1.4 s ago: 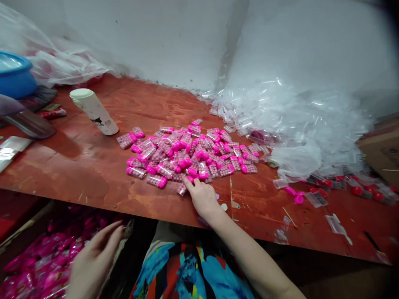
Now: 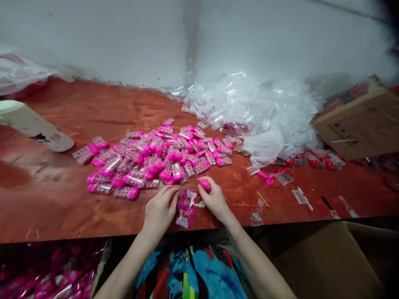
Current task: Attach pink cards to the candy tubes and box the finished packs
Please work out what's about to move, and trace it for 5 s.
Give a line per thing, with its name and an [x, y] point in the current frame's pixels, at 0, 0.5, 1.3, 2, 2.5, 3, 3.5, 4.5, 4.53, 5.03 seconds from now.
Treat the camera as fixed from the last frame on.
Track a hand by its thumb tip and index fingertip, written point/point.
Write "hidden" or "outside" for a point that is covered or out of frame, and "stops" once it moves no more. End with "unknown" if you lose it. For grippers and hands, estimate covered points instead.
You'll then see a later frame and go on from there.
clear candy tube with pink cap: [205, 185] [209, 190] [202, 192] [200, 197] [202, 200] [193, 207] [190, 210] [186, 210] [186, 210] [168, 221]
pink printed card sleeve: hidden [188, 200] [187, 194] [185, 205] [178, 201] [179, 201] [178, 200] [181, 205] [181, 205] [171, 223]
left hand: [178, 194]/[183, 189] [188, 201]/[187, 194] [187, 196]/[182, 189] [189, 202]/[187, 208] [174, 196]/[174, 202] [175, 197]/[178, 205] [186, 203]/[189, 214] [187, 213]/[191, 224] [187, 213]/[191, 223] [171, 222]/[176, 223]
right hand: [201, 187]/[198, 181] [202, 191]/[201, 183] [192, 197]/[196, 186] [190, 201]/[192, 191] [197, 198]/[198, 197] [191, 208]/[192, 197] [188, 211]/[187, 198] [189, 214]/[188, 198] [189, 215]/[188, 197] [180, 224]/[180, 203]

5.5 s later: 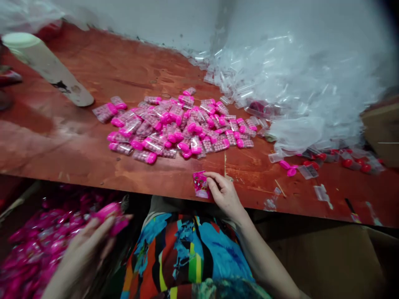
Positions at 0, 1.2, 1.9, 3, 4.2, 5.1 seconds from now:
clear candy tube with pink cap: [110, 217] [180, 198] [174, 202] [180, 197] [183, 207] [191, 212]
pink printed card sleeve: [117, 222] [179, 198] [171, 203] [183, 201] [181, 206] [188, 214]
left hand: [122, 220]/[117, 215] [172, 191]/[173, 182] [162, 202]/[162, 209] [186, 198]/[185, 191] [176, 197]/[181, 194] [180, 210]/[181, 206]
right hand: [210, 180]/[204, 175] [182, 204]/[184, 194] [182, 205]/[183, 194] [189, 205]/[192, 187] [185, 216]/[188, 204] [201, 205]/[196, 199]

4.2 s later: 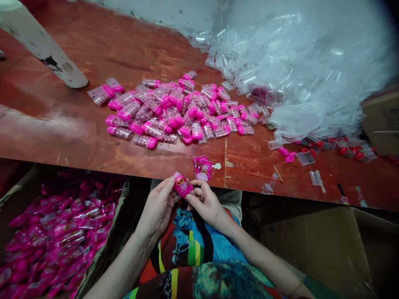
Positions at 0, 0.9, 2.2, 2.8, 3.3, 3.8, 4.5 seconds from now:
clear candy tube with pink cap: [184, 188] [192, 192] [207, 161] [199, 184] [198, 187] [202, 184] [205, 174]
pink printed card sleeve: [183, 186] [189, 193] [197, 163] [190, 163] [190, 163] [186, 170] [187, 166]
left hand: [177, 178]/[181, 176] [182, 190]/[182, 187] [198, 179]/[197, 181] [188, 173]/[187, 174] [192, 181]/[192, 186] [181, 163]/[183, 176] [178, 162]/[184, 170]
right hand: [186, 196]/[189, 186] [202, 185]/[197, 181] [204, 166]/[205, 164] [200, 190]/[200, 178] [198, 192]/[190, 177] [207, 192]/[194, 175] [206, 179]/[207, 166]

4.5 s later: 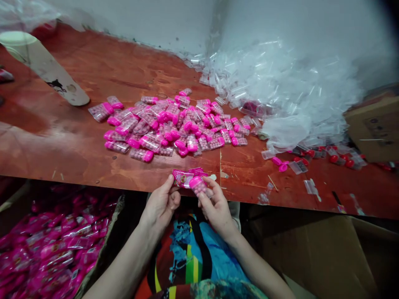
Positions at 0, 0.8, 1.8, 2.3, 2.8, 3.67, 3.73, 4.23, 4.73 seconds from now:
clear candy tube with pink cap: [200, 188] [200, 185] [202, 185] [201, 187] [194, 192] [192, 194] [192, 195] [157, 195] hidden
pink printed card sleeve: [182, 179] [181, 179] [180, 180] [182, 180] [180, 178] [181, 182] [182, 183] [154, 192] hidden
left hand: [174, 176]/[179, 183] [176, 173]/[178, 184] [182, 178]/[182, 190] [183, 177]/[185, 187] [189, 180]/[191, 197] [188, 184]/[189, 194] [189, 186]/[190, 192] [165, 198]/[161, 203] unknown
right hand: [201, 193]/[202, 179] [202, 190]/[202, 180] [204, 190]/[204, 180] [203, 193]/[204, 181] [197, 198]/[196, 182] [192, 205]/[192, 184] [192, 205]/[191, 185] [186, 205]/[182, 190] [206, 198]/[198, 191]

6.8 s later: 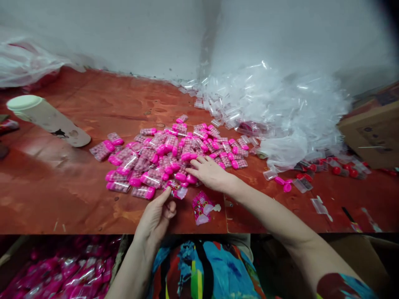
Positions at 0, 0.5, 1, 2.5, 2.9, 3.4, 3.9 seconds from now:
pink printed card sleeve: [177, 190] [175, 189] [184, 191] [186, 202] [185, 204] hidden hidden
clear candy tube with pink cap: hidden [201, 180] [200, 200] [193, 209] [191, 212] hidden hidden
left hand: [175, 188]/[171, 195] [170, 189]/[167, 193] [182, 191]/[183, 196] [195, 208]/[198, 222] [189, 205]/[186, 193] unknown
right hand: [194, 175]/[186, 171] [199, 189]/[200, 185] [201, 204]/[198, 188] [196, 217]/[194, 198] [196, 221]/[192, 202] [208, 199]/[201, 193] [211, 199]/[211, 203]

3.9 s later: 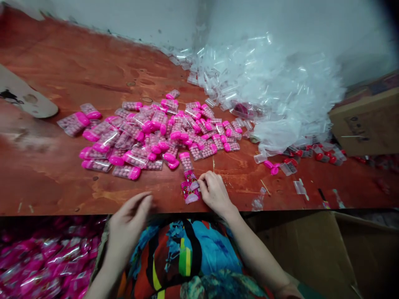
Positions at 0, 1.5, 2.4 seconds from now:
pink printed card sleeve: [191, 190] [170, 179] [161, 170]
clear candy tube with pink cap: [186, 161] [186, 160] [177, 182]
left hand: [167, 199]/[161, 191] [169, 178]/[165, 189] [168, 175]/[171, 185]
right hand: [200, 180]/[200, 184] [183, 169]/[181, 162] [180, 184]/[179, 170]

